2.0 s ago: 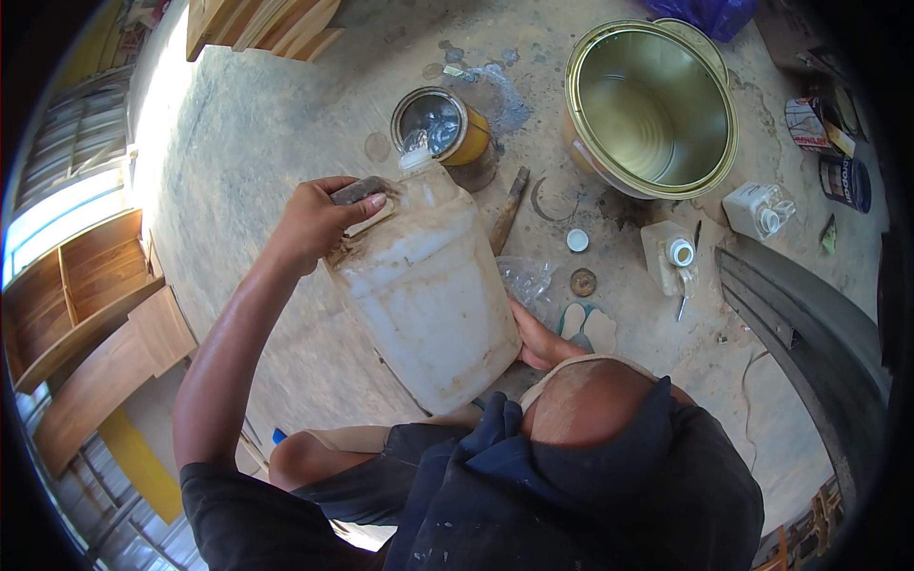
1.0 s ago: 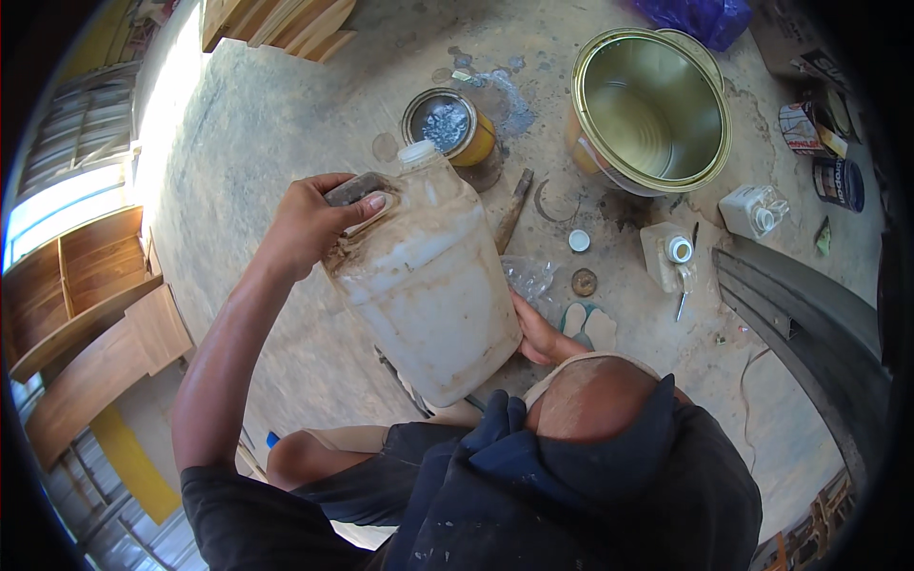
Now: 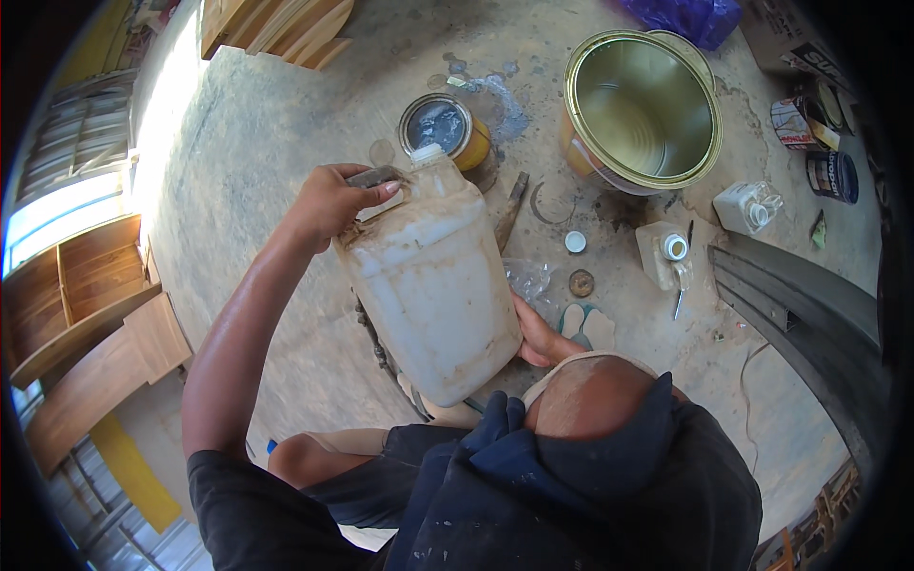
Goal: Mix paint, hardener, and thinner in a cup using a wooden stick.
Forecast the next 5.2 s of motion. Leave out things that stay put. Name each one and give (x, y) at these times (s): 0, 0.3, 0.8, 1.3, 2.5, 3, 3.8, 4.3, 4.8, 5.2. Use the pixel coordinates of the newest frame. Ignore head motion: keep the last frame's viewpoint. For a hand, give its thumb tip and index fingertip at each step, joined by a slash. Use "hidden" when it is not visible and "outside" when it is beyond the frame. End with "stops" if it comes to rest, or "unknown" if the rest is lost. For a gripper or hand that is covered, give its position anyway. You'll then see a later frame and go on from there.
large translucent plastic jerrycan: (428, 281) (431, 280) (377, 287) (185, 180) (306, 123) stops
clear plastic sheet: (530, 280) (530, 280) (530, 280) (530, 280) (530, 280) (529, 300) (267, 54) hidden hidden hidden
brown jerrycan screw cap: (581, 283) (581, 283) (581, 283) (581, 283) (581, 283) (575, 278) (232, 40) hidden hidden hidden
small white bottle cap: (576, 241) (576, 241) (576, 241) hidden (566, 220) (558, 217) stops
left hand: (394, 187)/(384, 188) (396, 187)/(386, 187) (273, 286)/(258, 230) (91, 192)/(94, 162) unknown
right hand: (505, 290)/(476, 291) (506, 290)/(476, 292) (504, 276)/(473, 253) (576, 248)/(572, 224) (574, 225)/(572, 203) (581, 290)/(584, 261) (261, 26)/(261, 19) (240, 76)/(230, 77) unknown

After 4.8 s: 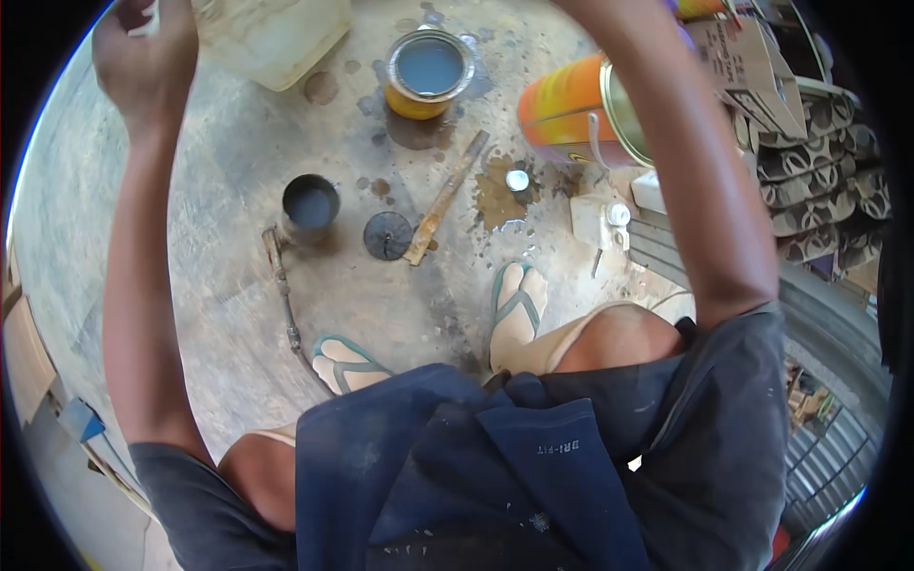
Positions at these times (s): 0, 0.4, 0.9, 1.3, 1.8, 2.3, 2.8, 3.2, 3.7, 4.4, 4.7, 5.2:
wooden stirring stick: (446, 198) (446, 198) (446, 198) (446, 198) (446, 198) (446, 198) (446, 198) (446, 198) (446, 198) (523, 188) (528, 19) outside
small white bottle cap: (517, 180) (517, 180) (534, 190) (573, 195) (584, 200) (586, 202) (577, 199) (533, 197) stops
small plastic hardener bottle with handle: (600, 221) (600, 221) (601, 218) (620, 203) (630, 204) (623, 207) (616, 210) (599, 210) stops
left hand: outside (490, 206)/(490, 183) (533, 201)/(534, 180) (572, 206)/(574, 183) (582, 213)/(586, 189) (583, 213)/(586, 193) (574, 210)/(578, 190) (530, 209)/(533, 187) (466, 210)/(452, 192) (282, 179)/(271, 187) (283, 135)/(272, 148) (283, 149)/(273, 161)

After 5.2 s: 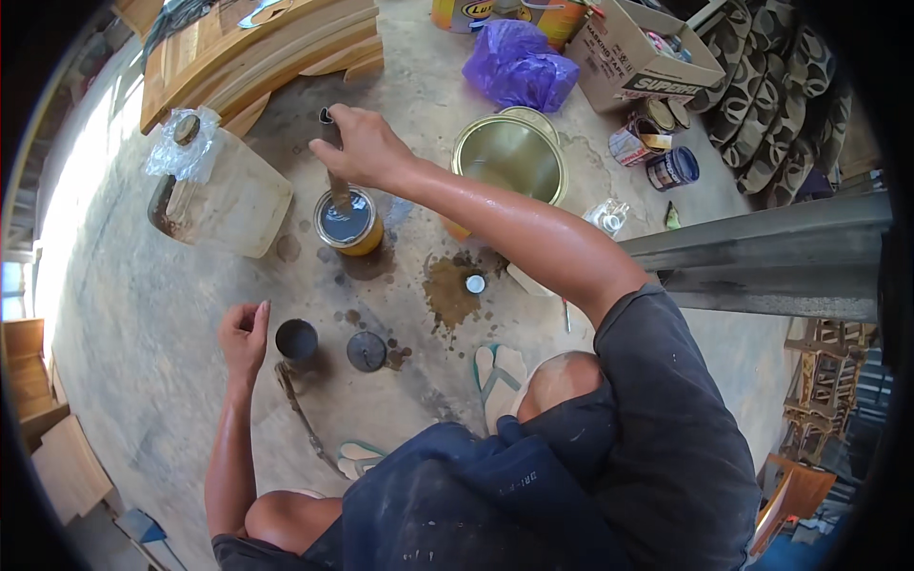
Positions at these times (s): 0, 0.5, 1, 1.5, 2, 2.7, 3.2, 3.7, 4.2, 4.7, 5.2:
wooden stirring stick: (334, 160) (320, 189) (320, 189) (320, 189) (320, 189) (349, 193) (352, 180) (340, 187) (340, 188) (349, 206) (355, 193)
spray gun with black cup: (293, 348) (293, 348) (293, 348) (293, 348) (293, 348) (310, 348) (296, 347) (254, 341) (274, 333) stops
round gold metal can lid: (531, 121) (531, 121) (525, 124) (554, 108) (501, 170) (489, 167) stops
left hand: (267, 302)/(264, 311) (249, 338)/(247, 346) (264, 364)/(260, 370) (252, 334)/(249, 341) (249, 328)/(244, 330) (319, 392)/(289, 376) (305, 397)/(281, 375) (272, 391)/(246, 366) (284, 385)/(257, 358) (286, 387)/(261, 359) (290, 387)/(267, 360)
right hand: (323, 142)/(342, 132) (561, 104)/(569, 114) (555, 136)/(563, 137) (606, 89)/(605, 88) (503, 107)/(517, 94) (350, 206)/(350, 191) (354, 187)/(353, 177) (340, 193)/(346, 182) (340, 194)/(350, 184) (356, 212)/(353, 199) (357, 204)/(356, 188)

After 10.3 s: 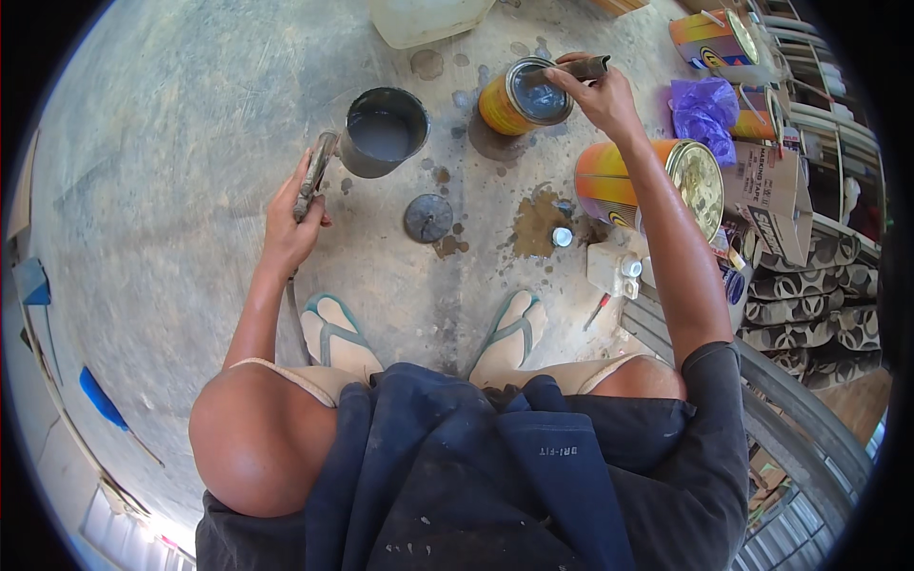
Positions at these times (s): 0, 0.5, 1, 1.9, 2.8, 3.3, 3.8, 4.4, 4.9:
right hand: (553, 78)/(559, 73) (558, 76)/(566, 70) (554, 82)/(564, 76) (558, 73)/(565, 69) (559, 80)/(570, 75) (552, 77)/(556, 78) (558, 73)/(568, 69) (558, 78)/(585, 87) (528, 134)/(550, 66)

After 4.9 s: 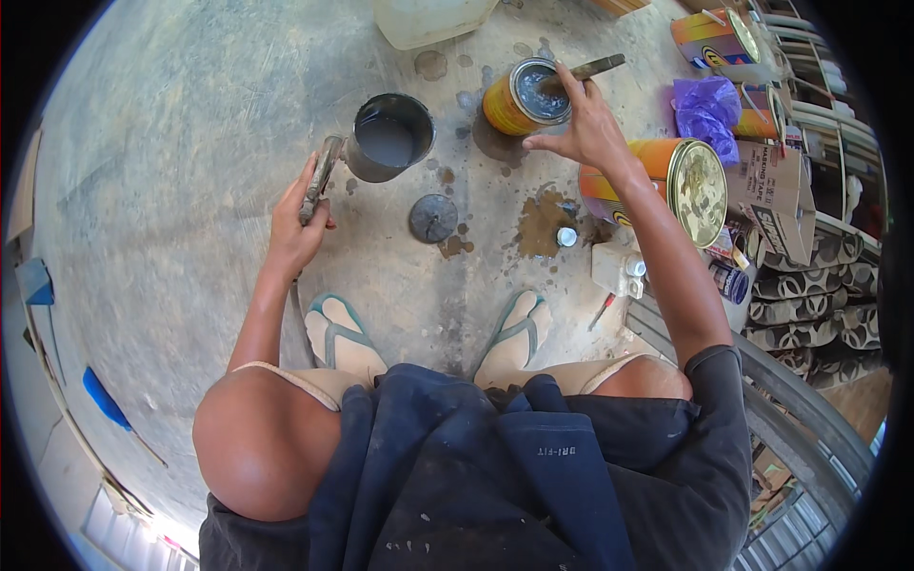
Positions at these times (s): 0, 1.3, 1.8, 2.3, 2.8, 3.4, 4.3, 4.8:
small yellow paint can: (526, 97) (533, 94) (563, 98) (582, 101) (586, 101) (579, 98) (562, 98) (514, 95)
wooden stirring stick: (583, 73) outside (612, 4) (619, 10) (610, 12) (608, 14) (619, 43) (555, 45)
spray gun with black cup: (371, 144) (429, 139) (459, 134) (482, 140) (487, 139) (486, 136) (476, 123) (422, 105)
left hand: (321, 209)/(321, 160) (355, 211)/(363, 155) (375, 202)/(386, 140) (397, 196)/(410, 131) (406, 198)/(415, 136) (407, 194)/(415, 136) (407, 176)/(415, 127) (365, 172)/(373, 126)
right hand: (533, 133)/(554, 66) (568, 124)/(528, 28) (593, 133)/(556, 33) (628, 139)/(580, 38) (634, 139)/(579, 38) (629, 138)/(574, 40) (579, 130)/(573, 50) (520, 115)/(527, 54)

